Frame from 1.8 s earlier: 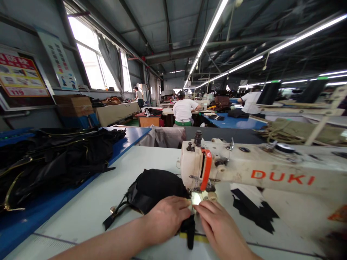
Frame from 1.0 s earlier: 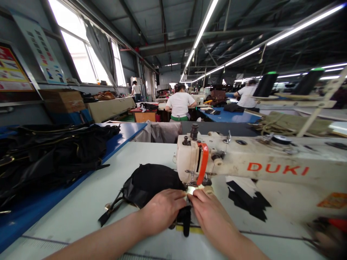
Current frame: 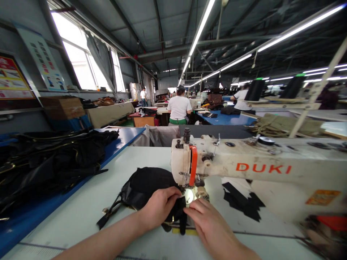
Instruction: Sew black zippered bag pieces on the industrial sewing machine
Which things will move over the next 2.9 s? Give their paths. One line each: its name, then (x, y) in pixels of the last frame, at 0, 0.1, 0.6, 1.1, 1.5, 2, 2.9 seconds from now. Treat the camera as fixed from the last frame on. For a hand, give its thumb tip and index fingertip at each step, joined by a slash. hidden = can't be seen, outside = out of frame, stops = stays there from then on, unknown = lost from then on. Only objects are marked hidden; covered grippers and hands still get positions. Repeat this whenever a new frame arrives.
black zippered bag piece: (151, 190) (151, 190) (150, 190) (150, 188) (152, 181) (151, 181) (126, 222)
left hand: (176, 196)/(183, 198) (175, 195)/(183, 199) (180, 207)/(187, 208) (179, 206)/(185, 206) (178, 196)/(185, 198) (176, 197)/(183, 199) (124, 253)/(127, 240)
right hand: (195, 218)/(183, 217) (196, 218)/(184, 218) (195, 222)/(184, 219) (195, 219)/(183, 214) (193, 212)/(181, 202) (194, 214)/(181, 206) (173, 232)/(162, 229)

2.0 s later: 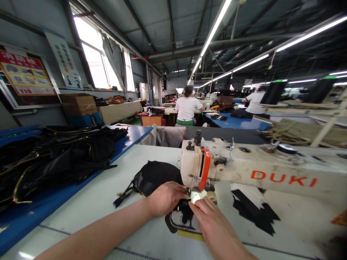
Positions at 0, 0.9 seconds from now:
black zippered bag piece: (158, 181) (133, 219)
left hand: (183, 199)/(190, 203) (130, 249)/(133, 236)
right hand: (200, 220)/(187, 210) (179, 236)/(168, 231)

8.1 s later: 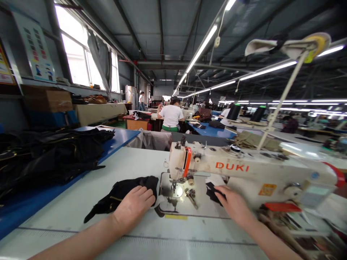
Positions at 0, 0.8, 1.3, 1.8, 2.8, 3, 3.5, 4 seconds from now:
small black fabric patch: (211, 186) (216, 180) (215, 182) (213, 188) (199, 181) stops
left hand: (150, 202)/(151, 206) (145, 201)/(155, 200) stops
right hand: (217, 193)/(212, 191) (223, 186)/(221, 186) (223, 187)/(218, 184) (219, 189)/(216, 184) (210, 179)/(210, 178) (218, 190)/(216, 185) (216, 186)/(219, 189) (213, 181)/(213, 177)

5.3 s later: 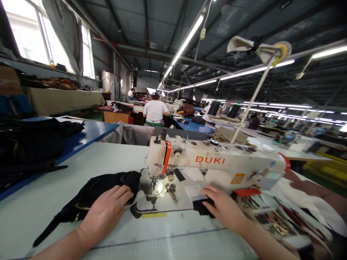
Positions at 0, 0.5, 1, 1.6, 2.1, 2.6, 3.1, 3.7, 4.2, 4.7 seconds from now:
small black fabric patch: hidden hidden hidden hidden (200, 189) (198, 180) (198, 179) (205, 178) (187, 174) (183, 178)
small white fabric patch: (196, 192) (194, 185) (195, 183) (197, 177) hidden hidden hidden hidden hidden hidden
right hand: (206, 201)/(201, 195) (198, 187)/(201, 194) (197, 183)/(198, 187) (203, 183)/(198, 179) (208, 193)/(203, 194) (199, 180)/(198, 178) (196, 180)/(193, 177) (201, 183)/(199, 179) (184, 168)/(184, 168) (184, 171)/(185, 170)

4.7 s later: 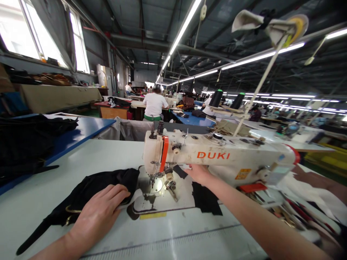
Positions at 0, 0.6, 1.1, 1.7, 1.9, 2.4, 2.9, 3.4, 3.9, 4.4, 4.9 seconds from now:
bunch of black fabric patches: (206, 199) (206, 198) (206, 198) (207, 199) (207, 198) (206, 196) (208, 192) (202, 194) (202, 195) (210, 189) (185, 173)
right hand: (185, 167)/(185, 166) (216, 206)/(212, 201) (223, 201)/(216, 199) (225, 202)/(214, 194) (227, 208)/(211, 191) (220, 201)/(214, 198) (220, 189)/(217, 190) (207, 197)/(207, 193) (204, 197)/(204, 194) (205, 187)/(205, 191) (181, 171)/(182, 170)

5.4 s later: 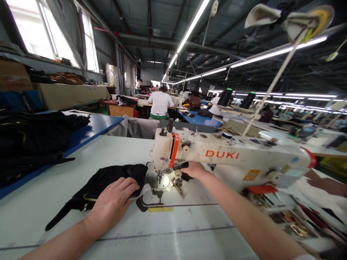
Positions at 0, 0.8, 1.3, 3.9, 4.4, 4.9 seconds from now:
bunch of black fabric patches: (185, 171) (217, 191) (223, 190) hidden hidden (198, 166)
bunch of white fabric patches: (202, 169) (202, 169) (202, 169) (202, 169) (202, 169) (196, 189)
right hand: (182, 168)/(184, 166) (212, 185)/(212, 183) (221, 187)/(216, 177) unknown

